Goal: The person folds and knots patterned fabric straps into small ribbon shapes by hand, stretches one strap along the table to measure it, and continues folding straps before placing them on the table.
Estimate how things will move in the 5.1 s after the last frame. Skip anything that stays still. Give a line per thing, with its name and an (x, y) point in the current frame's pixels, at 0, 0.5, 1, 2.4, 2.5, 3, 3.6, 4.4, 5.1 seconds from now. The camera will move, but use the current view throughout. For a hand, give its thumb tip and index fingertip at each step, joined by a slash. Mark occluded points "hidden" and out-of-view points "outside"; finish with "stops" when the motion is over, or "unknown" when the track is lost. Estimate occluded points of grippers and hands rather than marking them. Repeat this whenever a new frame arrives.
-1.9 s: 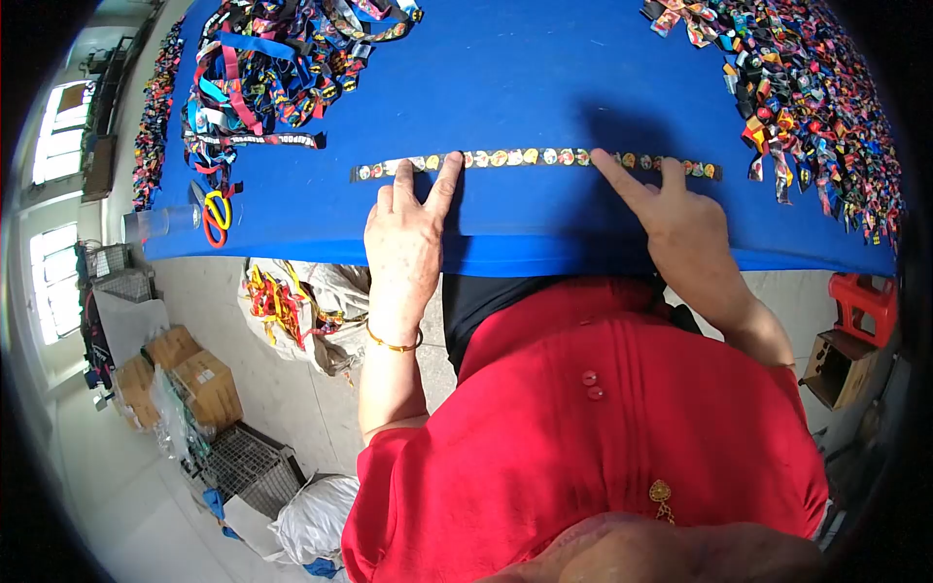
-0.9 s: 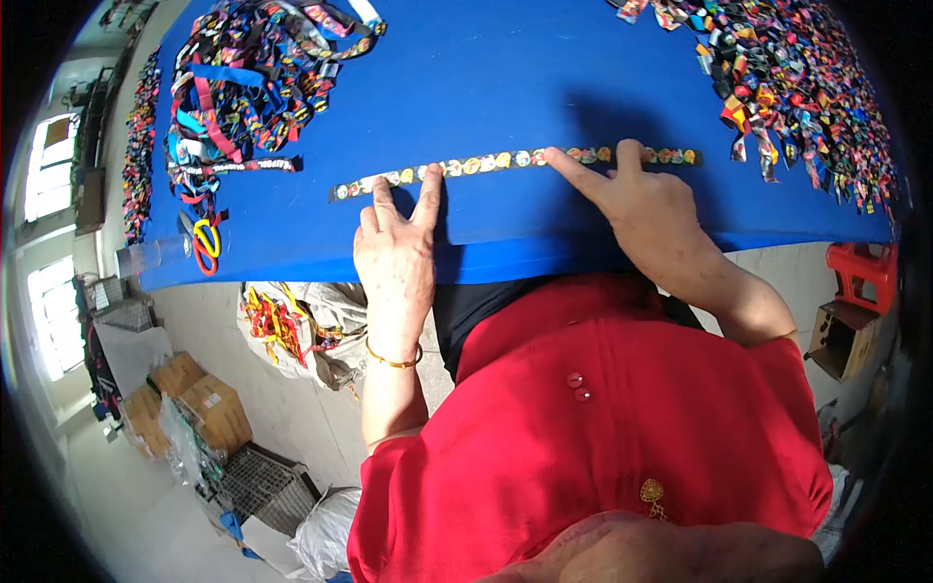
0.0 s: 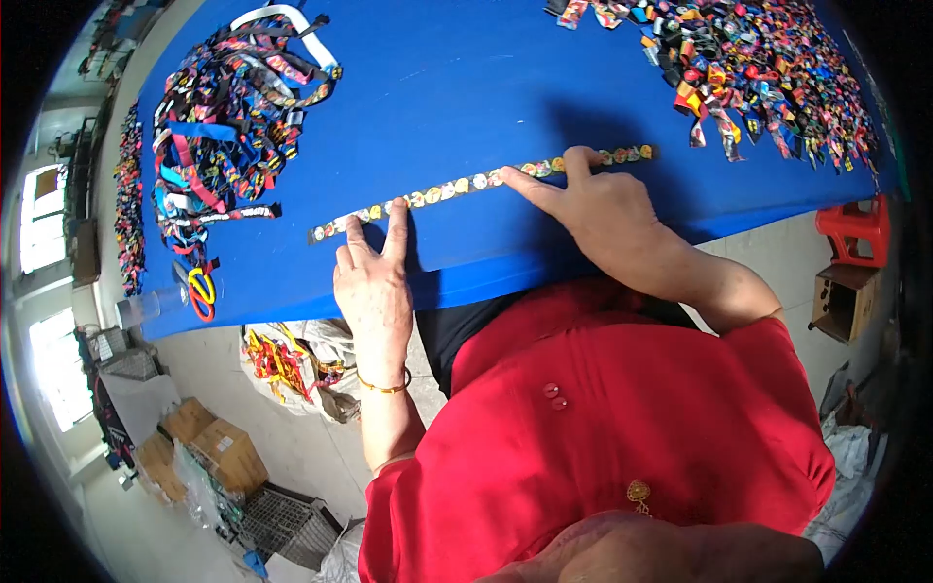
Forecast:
black cartoon-patterned fabric strap: (484, 179) (484, 179) (417, 195) (463, 89) (469, 77) (463, 86) (461, 92) (441, 82) (404, 73)
left hand: (379, 261)/(398, 200) (376, 263)/(395, 201) (373, 256)/(380, 208) (405, 59)/(416, 59) (411, 48)/(421, 48) (426, 58)/(426, 58) (428, 70)/(432, 70) (418, 65)/(424, 63) (331, 56)/(345, 56)
right hand: (571, 192)/(517, 172) (511, 196)/(474, 172) (413, 200)/(412, 194) (427, 43)/(424, 41) (437, 28)/(434, 24) (433, 45)/(434, 34) (431, 50)/(432, 38) (430, 48)/(428, 41) (440, 85)/(433, 67)

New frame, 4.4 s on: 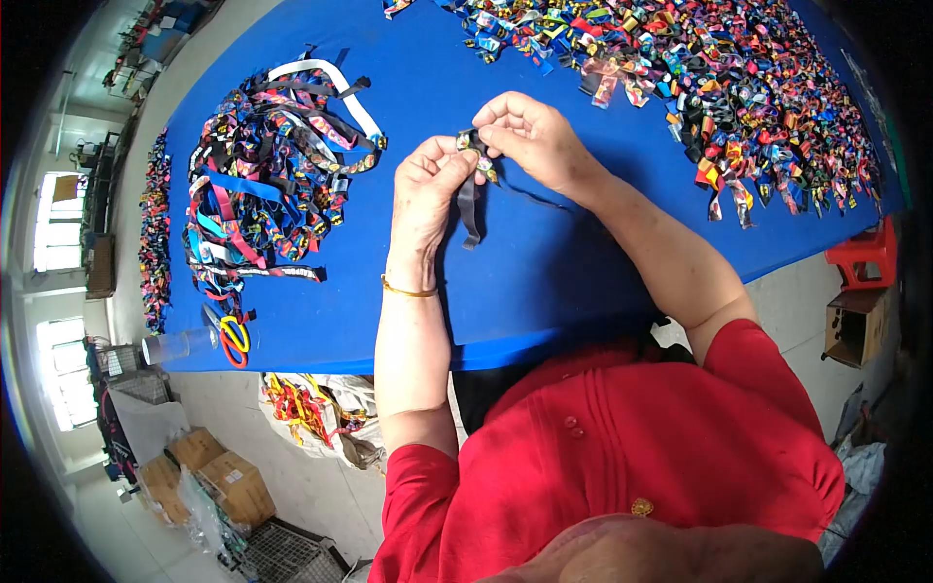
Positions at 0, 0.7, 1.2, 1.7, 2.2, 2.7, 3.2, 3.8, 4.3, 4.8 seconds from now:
black cartoon-patterned fabric strap: (481, 157) (450, 146) (465, 169) (473, 159) (473, 156) (472, 150) (474, 149) (478, 151) (466, 141) (466, 154)
left hand: (471, 153)/(475, 150) (388, 137)/(401, 138) (411, 141)/(421, 137) (457, 150)/(469, 146) (457, 149)/(470, 148) (449, 142)/(460, 141) (460, 144)/(469, 146) (474, 150)/(486, 152) (465, 144)/(474, 142) (436, 136)/(438, 134)
right hand: (481, 135)/(478, 127) (488, 171)/(480, 151) (492, 139)/(489, 129) (479, 139)/(476, 142) (484, 130)/(470, 134) (484, 124)/(472, 120) (484, 135)/(477, 123) (484, 134)/(481, 127) (474, 142)/(471, 142) (494, 110)/(489, 116)

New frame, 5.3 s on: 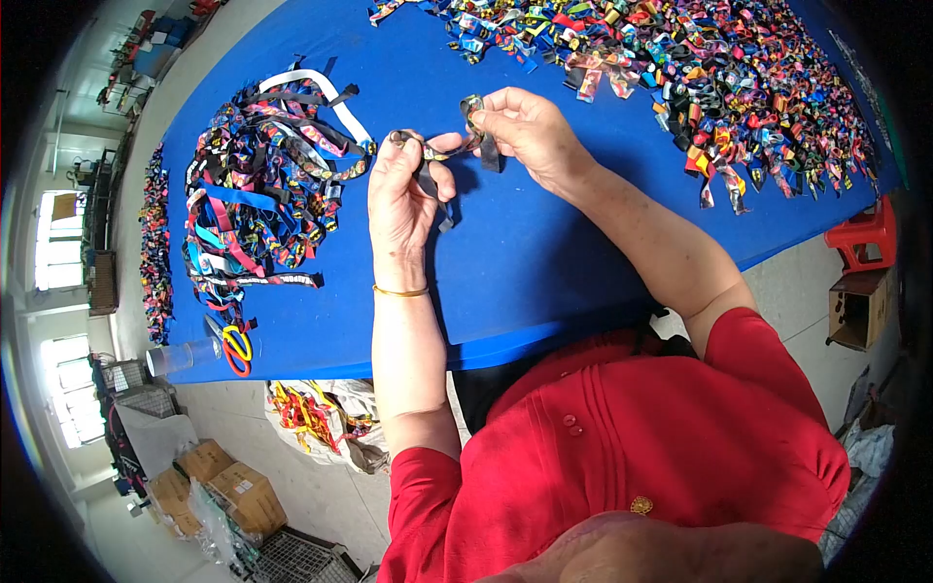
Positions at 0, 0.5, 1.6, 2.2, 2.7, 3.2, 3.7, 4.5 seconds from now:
black cartoon-patterned fabric strap: (452, 152) (468, 148) (469, 149) (453, 148) (459, 156) (474, 160) (469, 158) (455, 155)
left hand: (407, 141)/(419, 138) (407, 141)/(422, 139) (417, 141)/(432, 131) (438, 146)/(435, 147) (441, 144)/(445, 147) (454, 150)/(457, 145) (453, 150)/(455, 151) (429, 142)/(441, 149)
right hand: (475, 116)/(472, 114) (478, 118)/(471, 107) (480, 117)/(472, 110) (464, 138)/(456, 131) (463, 141)/(453, 125) (462, 132)/(462, 156) (465, 130)/(460, 146) (461, 143)/(454, 138)

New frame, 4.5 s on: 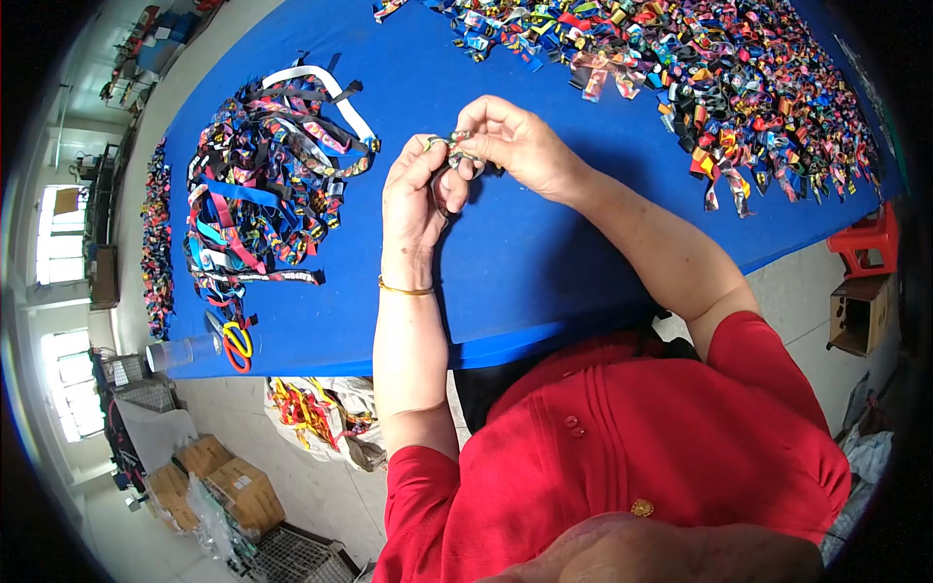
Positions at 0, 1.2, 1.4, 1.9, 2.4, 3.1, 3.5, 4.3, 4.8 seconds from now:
black cartoon-patterned fabric strap: (459, 153) (452, 148) (452, 145) (466, 150) (469, 152) (481, 146) (470, 126) (455, 139) (472, 154)
left hand: (433, 140)/(444, 147) (463, 156)/(436, 159) (459, 151)/(436, 158) (459, 154)/(443, 162) (463, 154)/(450, 162) (479, 160)/(468, 168) (457, 145)/(447, 139) (451, 145)/(440, 116) (464, 154)/(458, 136)
right hand: (465, 141)/(458, 136) (471, 135)/(462, 128) (468, 137)/(463, 128) (477, 117)/(477, 142) (474, 135)/(476, 148) (487, 121)/(483, 133) (486, 102)/(487, 106) (470, 125)/(471, 126) (472, 130)/(470, 130)

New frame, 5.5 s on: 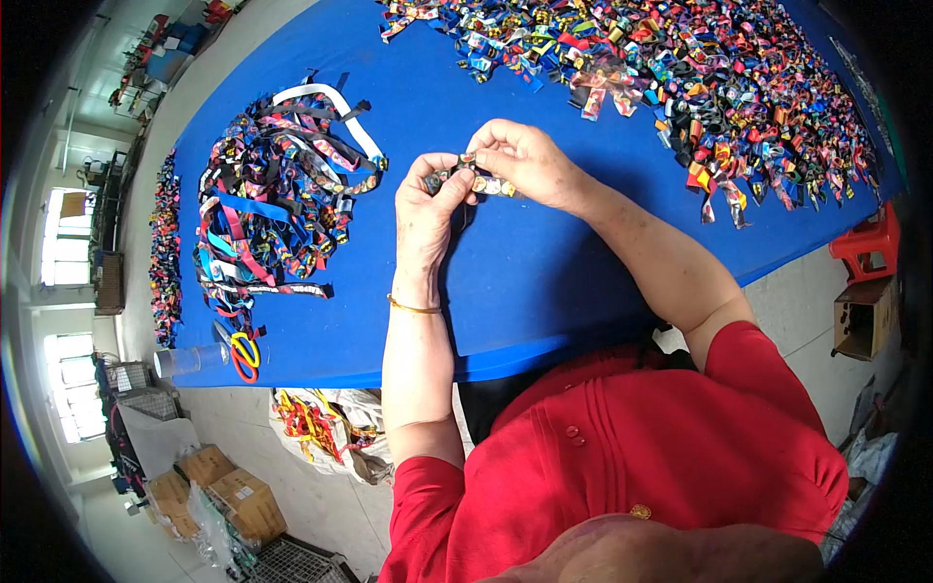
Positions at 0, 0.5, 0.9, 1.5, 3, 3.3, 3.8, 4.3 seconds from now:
black cartoon-patterned fabric strap: (472, 175) (472, 174) (464, 162) (461, 155) (461, 150) (459, 151) (469, 163) (480, 177)
left hand: (469, 171)/(460, 161) (467, 172)/(457, 160) (444, 160)/(450, 162) (438, 157)/(443, 162) (427, 159)/(415, 153) (451, 161)/(456, 150) (447, 163)/(462, 166) (464, 166)/(467, 176)
right hand: (474, 157)/(469, 159) (475, 156)/(474, 153) (474, 146)/(475, 146) (482, 129)/(481, 130) (474, 145)/(477, 148) (473, 144)/(465, 153) (489, 119)/(483, 119) (474, 152)/(481, 161)

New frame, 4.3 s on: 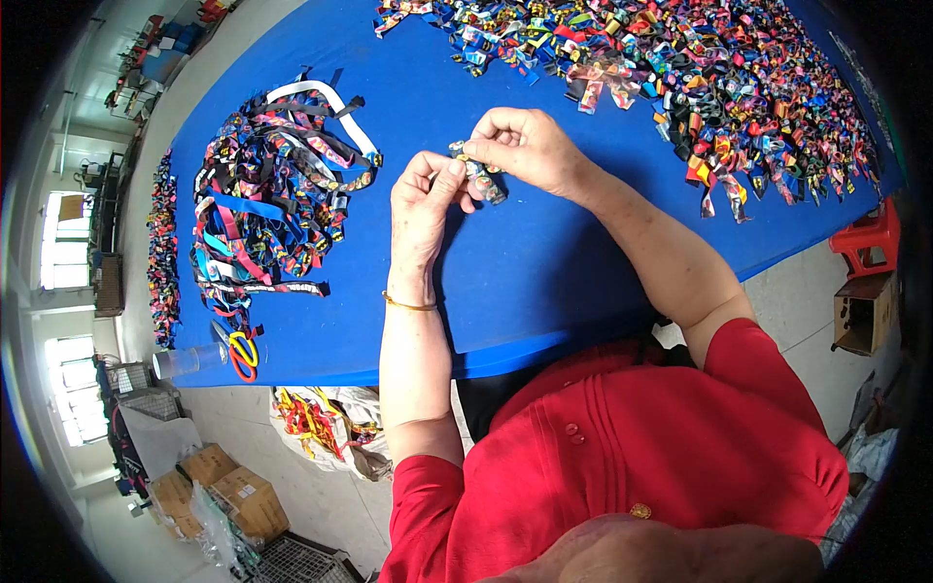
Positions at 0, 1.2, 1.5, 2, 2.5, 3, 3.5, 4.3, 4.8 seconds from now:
black cartoon-patterned fabric strap: (475, 172) (468, 165) (460, 164) stops
left hand: (458, 162)/(462, 171) (457, 165)/(446, 172) (451, 162)/(441, 168) (453, 161)/(446, 167) (450, 163)/(443, 169) (452, 164)/(446, 172) (460, 168)/(462, 174) (457, 161)/(454, 162) (452, 157)/(454, 161)

